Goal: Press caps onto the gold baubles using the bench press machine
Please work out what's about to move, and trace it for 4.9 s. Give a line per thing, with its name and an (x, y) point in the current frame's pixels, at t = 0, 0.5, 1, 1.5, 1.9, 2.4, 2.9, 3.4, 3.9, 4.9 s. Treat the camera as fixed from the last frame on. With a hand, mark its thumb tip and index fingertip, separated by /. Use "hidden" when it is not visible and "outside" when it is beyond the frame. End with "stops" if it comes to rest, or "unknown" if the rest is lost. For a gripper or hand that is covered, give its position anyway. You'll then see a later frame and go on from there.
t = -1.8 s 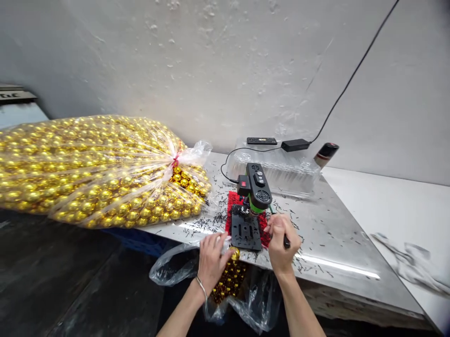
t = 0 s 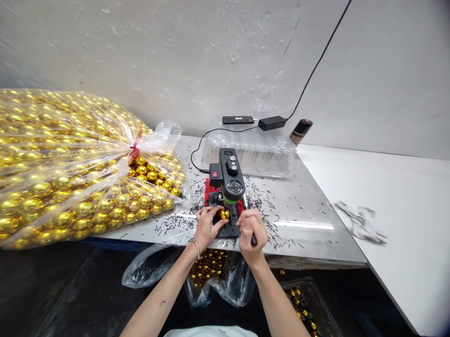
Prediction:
gold bauble: (225, 214) (224, 214) (221, 237) hidden hidden hidden hidden hidden hidden hidden
gold bauble: hidden hidden hidden hidden (180, 187) (211, 213) (223, 214) (225, 213) (221, 215) hidden
black press lever: (252, 235) (247, 235) (260, 228) (255, 230) (254, 231) (254, 232) (253, 232) (248, 235) (259, 228) (255, 232)
left hand: (224, 219)/(223, 208) (225, 219)/(223, 209) (221, 242)/(220, 230) (182, 198)/(183, 197) (185, 192)/(183, 184) (213, 212)/(211, 205) (226, 216)/(223, 208) (226, 217)/(224, 208) (225, 219)/(222, 209) (184, 189)/(182, 190)
right hand: (246, 221)/(240, 233) (242, 229)/(235, 234) (251, 212)/(246, 228) (249, 215)/(242, 227) (248, 217)/(242, 231) (247, 217)/(240, 230) (247, 218)/(241, 231) (244, 226)/(238, 234) (251, 213)/(245, 227) (248, 215)/(240, 228)

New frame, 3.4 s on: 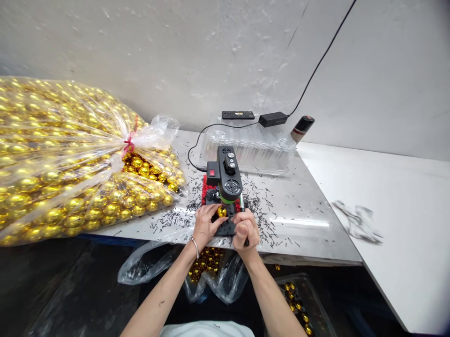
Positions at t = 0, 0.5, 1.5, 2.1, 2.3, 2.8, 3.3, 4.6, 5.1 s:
gold bauble: hidden hidden hidden (209, 212) (215, 211) (222, 212) (221, 211) hidden hidden
black press lever: (245, 235) (257, 229) (252, 232) (252, 233) (251, 234) (249, 235) (243, 234) (254, 232) (254, 230)
left hand: (224, 215)/(222, 206) (223, 218)/(220, 207) (181, 186)/(179, 187) (211, 210)/(209, 203) (217, 213)/(214, 205) (223, 215)/(222, 207) (222, 215)/(221, 208) (184, 183)/(184, 179) (197, 209)/(197, 202)
right hand: (241, 226)/(235, 234) (249, 213)/(242, 228) (246, 216)/(237, 228) (245, 218)/(238, 231) (245, 218)/(238, 231) (242, 223)/(236, 232) (239, 228)/(233, 234) (247, 213)/(239, 227) (246, 212)/(240, 227)

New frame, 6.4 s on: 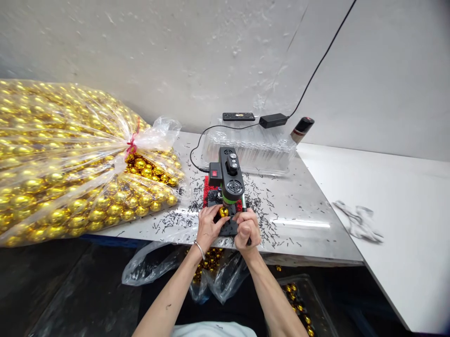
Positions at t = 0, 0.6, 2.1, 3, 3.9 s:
gold bauble: (224, 212) (218, 225) hidden hidden hidden
gold bauble: hidden hidden (208, 216) (223, 210) (223, 212)
black press lever: (247, 235) (263, 218) (257, 228) (258, 228) (248, 235)
left hand: (227, 214)/(224, 206) (223, 231)/(219, 218) (209, 214)/(208, 207) (223, 215)/(223, 205) (224, 217)/(224, 206)
right hand: (246, 226)/(237, 232) (254, 202)/(249, 219) (249, 212)/(243, 225) (250, 211)/(243, 222) (243, 224)/(237, 232)

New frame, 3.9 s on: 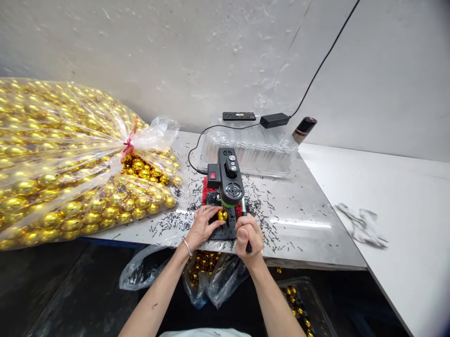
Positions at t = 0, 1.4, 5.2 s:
black press lever: (247, 241) (259, 220) (259, 220)
clear plastic collection bag: (202, 275) (198, 276) (189, 307)
left hand: (223, 220)/(223, 209) (197, 269)/(200, 252) (183, 280)/(174, 290)
right hand: (242, 229)/(236, 238) (255, 249)/(262, 230) (233, 275)/(243, 279)

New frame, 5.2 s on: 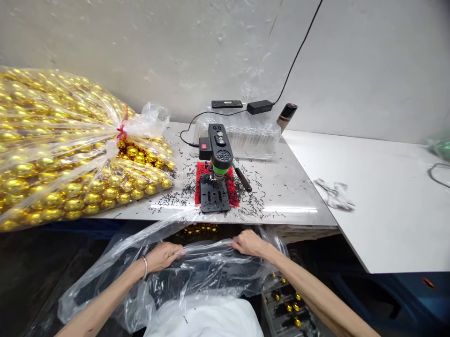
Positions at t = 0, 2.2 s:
clear plastic collection bag: (190, 271) (173, 256)
left hand: (183, 251)/(175, 261) (192, 249)/(195, 239)
right hand: (227, 244)/(237, 248) (173, 220)/(167, 211)

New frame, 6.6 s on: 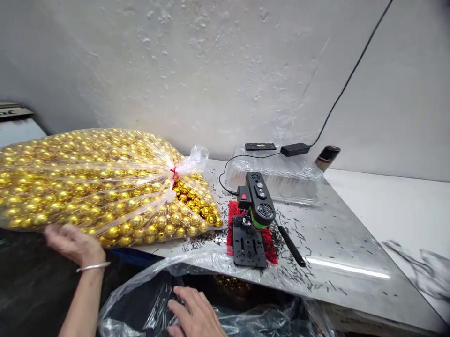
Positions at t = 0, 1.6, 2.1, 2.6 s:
gold bauble: hidden hidden (211, 225) (230, 257)
clear plastic collection bag: (214, 300) (212, 313) stops
large tied bag of gold baubles: (109, 187) (113, 187) (140, 184) (140, 184)
left hand: (69, 225)/(69, 208) (201, 233)/(204, 232) (213, 229)/(211, 220) (229, 257)/(229, 247)
right hand: (168, 330)/(168, 303) (220, 208)/(218, 208) (212, 300)/(203, 279) (240, 274)/(233, 260)

